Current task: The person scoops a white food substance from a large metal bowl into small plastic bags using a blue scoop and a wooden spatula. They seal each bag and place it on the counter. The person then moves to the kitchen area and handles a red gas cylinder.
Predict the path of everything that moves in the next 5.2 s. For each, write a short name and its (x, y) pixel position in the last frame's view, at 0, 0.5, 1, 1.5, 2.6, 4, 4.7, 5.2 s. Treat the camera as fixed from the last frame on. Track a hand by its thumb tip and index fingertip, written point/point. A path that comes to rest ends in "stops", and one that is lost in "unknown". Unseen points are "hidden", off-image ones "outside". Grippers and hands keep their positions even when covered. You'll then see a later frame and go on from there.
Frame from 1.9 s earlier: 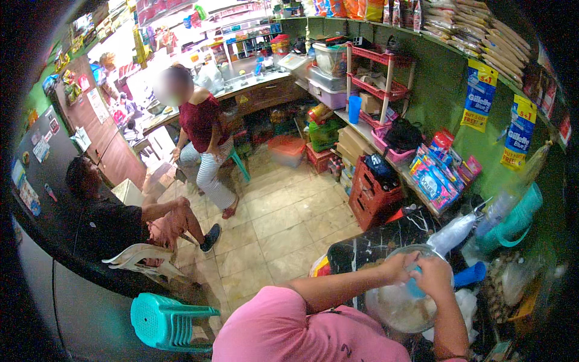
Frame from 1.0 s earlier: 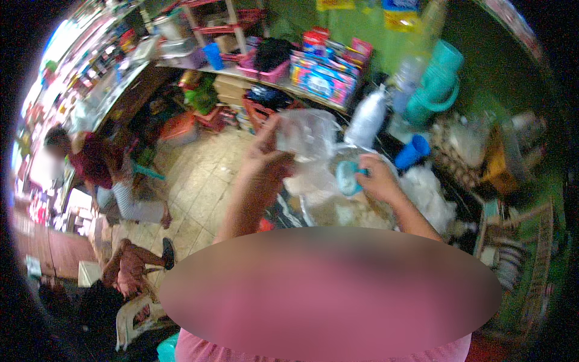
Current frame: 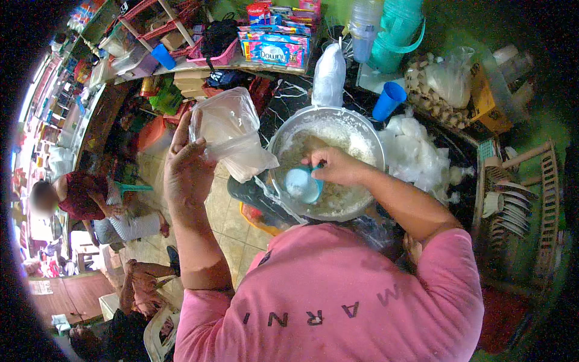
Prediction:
blue plastic scoop: (303, 185) (292, 176) (307, 182) (298, 186) (327, 100) (345, 189) stops
small clear plastic bag: (233, 134) (228, 140) (249, 127) (252, 128) (290, 121) (328, 101) (339, 129) (326, 108)
left hand: (196, 140)/(193, 109) (199, 146)/(196, 112) (217, 139)/(210, 103) (220, 138)/(217, 106) (275, 138)/(263, 91) (280, 81)/(285, 61) (319, 96)/(320, 89) (244, 112)/(231, 102)
right hand: (314, 177)/(316, 171) (306, 185)/(303, 178) (321, 172)/(325, 168) (310, 192)/(309, 187) (341, 117)/(349, 113) (359, 65)/(357, 68) (349, 111)/(344, 99) (342, 102)/(345, 97)

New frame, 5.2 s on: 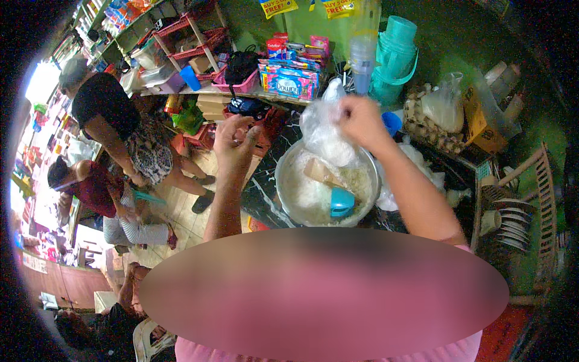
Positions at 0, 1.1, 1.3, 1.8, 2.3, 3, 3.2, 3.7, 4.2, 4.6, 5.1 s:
small clear plastic bag: (326, 131) (293, 143) (296, 156) (304, 193) (369, 99) (300, 126) (318, 205) (283, 213) (292, 259) (341, 288) (388, 350)
left hand: (259, 130)/(249, 121) (301, 156)/(304, 155) (308, 159)/(305, 150) (311, 189)/(305, 181) (335, 124)/(339, 119) (289, 143)/(289, 136) (306, 172)/(301, 169) (272, 201)/(276, 199) (286, 255)/(298, 251) (341, 296)/(340, 296) (385, 359)/(389, 358)
right hand: (338, 126)/(341, 122) (295, 105)/(296, 80) (301, 183)/(275, 172) (331, 171)/(337, 164) (334, 138)/(320, 143) (306, 143)/(303, 152) (303, 179)/(295, 169) (288, 202)/(290, 195) (298, 258)/(299, 252) (331, 316)/(336, 316) outside

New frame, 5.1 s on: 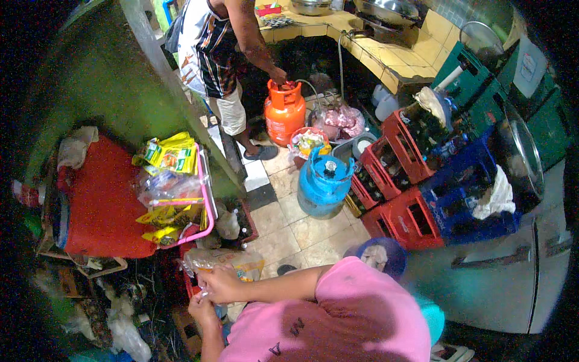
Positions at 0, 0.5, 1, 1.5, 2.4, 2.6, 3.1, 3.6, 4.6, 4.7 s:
small clear plastic bag: (204, 294) (213, 287) (210, 314) (188, 332) (204, 350) (200, 347) (172, 350) (152, 345) stops
left hand: (209, 295)/(206, 290) (215, 287)/(214, 283) (194, 316)/(199, 312) (186, 340)/(185, 340) (195, 355)/(193, 348) (198, 353)/(189, 350) outside outside (245, 327)/(245, 323) (242, 321)/(242, 318)
right hand: (209, 293)/(204, 284) (211, 287)/(210, 274) (196, 312)/(189, 300) (185, 342)/(173, 330) outside outside (153, 357)/(145, 357) (205, 342)/(198, 343) (330, 296)/(328, 287) (334, 287)/(332, 278)

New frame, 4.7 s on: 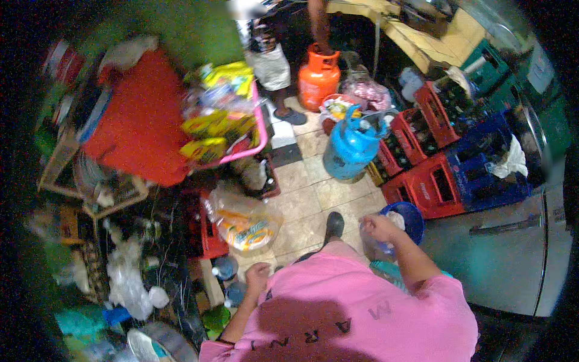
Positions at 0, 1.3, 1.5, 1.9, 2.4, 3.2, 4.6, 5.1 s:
left hand: (265, 271)/(264, 267) (195, 1)/(172, 7) (202, 3)/(175, 9) (193, 5)/(168, 13) outside/(176, 5) (187, 6)/(158, 16) outside/(158, 4) outside/(157, 3)
right hand: (367, 234)/(365, 225) (411, 173)/(412, 173) (401, 178)/(400, 176) (398, 168)/(399, 168) (396, 172)/(397, 175) (387, 187)/(388, 186) (428, 99)/(424, 94) (462, 48)/(442, 50)

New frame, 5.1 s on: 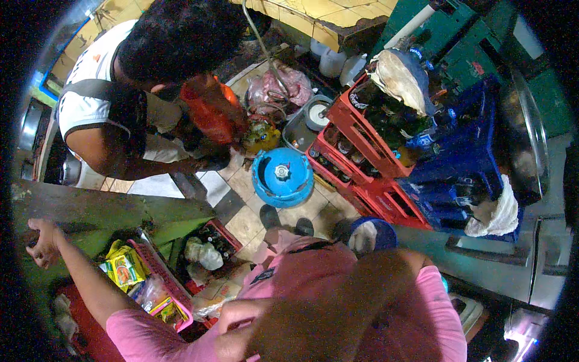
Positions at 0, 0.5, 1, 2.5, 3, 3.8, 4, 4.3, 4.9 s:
right hand: outside (348, 350)/(320, 346) outside (412, 276)/(409, 269) (492, 151)/(498, 146) (433, 34)/(431, 27) (433, 30)/(430, 23) (450, 31)/(448, 20) (280, 191)/(262, 175)

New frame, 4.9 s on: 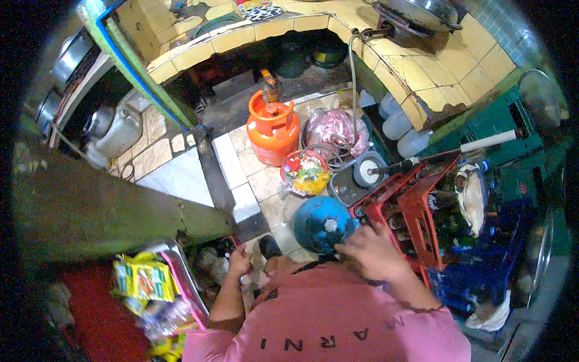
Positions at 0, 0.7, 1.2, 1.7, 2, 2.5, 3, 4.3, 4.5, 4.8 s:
left hand: (250, 254)/(244, 248) (236, 240)/(234, 240) (208, 225)/(200, 210) (196, 223)/(189, 220) (201, 222)/(194, 222) (205, 200)/(200, 195) (245, 127)/(244, 123) (254, 115)/(251, 118) (258, 125)/(260, 121) (252, 116)/(251, 111)
right hand: (350, 264)/(339, 244) (388, 248)/(391, 234) (390, 232)/(392, 223) (370, 127)/(369, 121) (354, 132)/(354, 128) (344, 228)/(345, 224) (333, 241)/(334, 236) (289, 221)/(294, 223) (288, 226)/(292, 224) (296, 244)/(297, 246)

